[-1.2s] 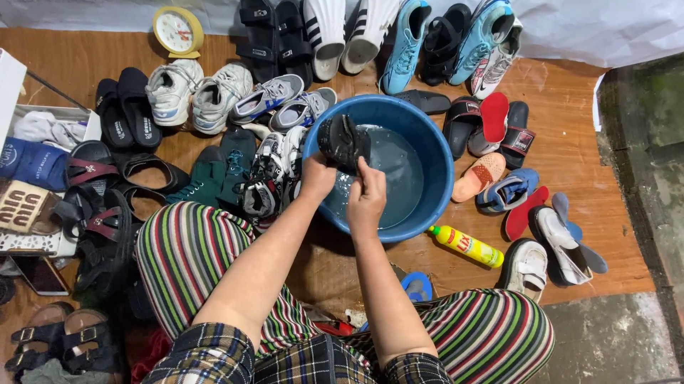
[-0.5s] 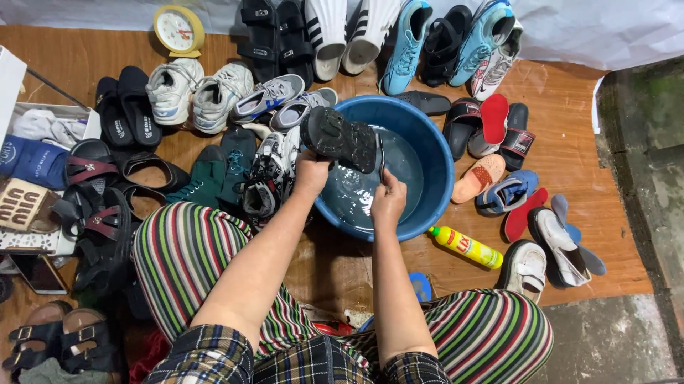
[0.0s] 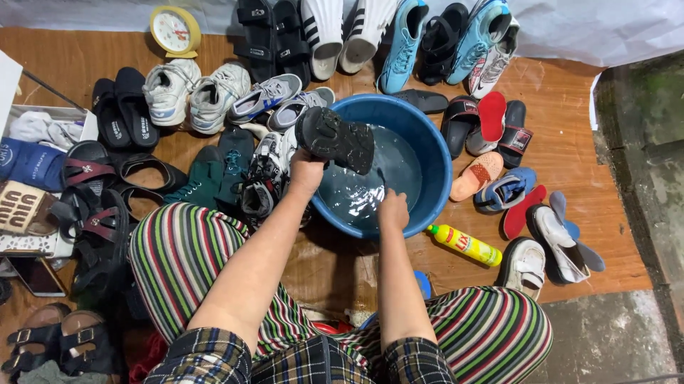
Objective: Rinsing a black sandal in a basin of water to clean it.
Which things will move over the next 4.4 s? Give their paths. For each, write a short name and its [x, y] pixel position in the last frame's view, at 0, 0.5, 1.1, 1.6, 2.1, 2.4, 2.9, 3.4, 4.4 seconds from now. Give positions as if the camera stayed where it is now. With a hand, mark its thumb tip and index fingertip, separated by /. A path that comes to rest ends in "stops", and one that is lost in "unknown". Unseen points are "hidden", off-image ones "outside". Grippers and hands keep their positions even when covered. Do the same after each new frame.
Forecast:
black sandal: [336, 140] [329, 139] [338, 143] [332, 137] [329, 137] [313, 128] [314, 129] [308, 124] [337, 138]
small dark scrubbing brush: [384, 183] [371, 158] [378, 155] [380, 154] [382, 160] [368, 160] [372, 156] [358, 159] [360, 144]
left hand: [321, 155]/[325, 151] [320, 157]/[321, 149] [318, 158]/[317, 147] [321, 161]/[319, 148] [321, 161]/[318, 147] [309, 155]/[307, 142] [312, 153]/[309, 144] [310, 149]/[306, 143] [324, 154]/[321, 141]
right hand: [387, 200]/[388, 191] [378, 182]/[377, 165] [386, 180]/[385, 164] [386, 183]/[385, 166] [387, 183]/[386, 169] [372, 186]/[371, 171] [379, 185]/[378, 171] [366, 188]/[365, 172] [371, 185]/[369, 159]

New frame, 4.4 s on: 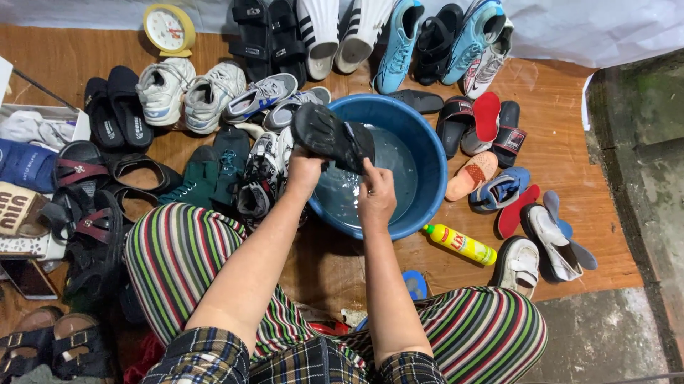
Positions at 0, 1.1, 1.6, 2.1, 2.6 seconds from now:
left hand: [320, 154]/[316, 141] [315, 157]/[318, 149] [319, 158]/[326, 157] [321, 156]/[326, 153] [321, 154]/[325, 150]
right hand: [366, 184]/[365, 159] [366, 178]/[363, 161] [356, 173]/[356, 155] [363, 176]/[363, 157] [366, 181]/[366, 164]

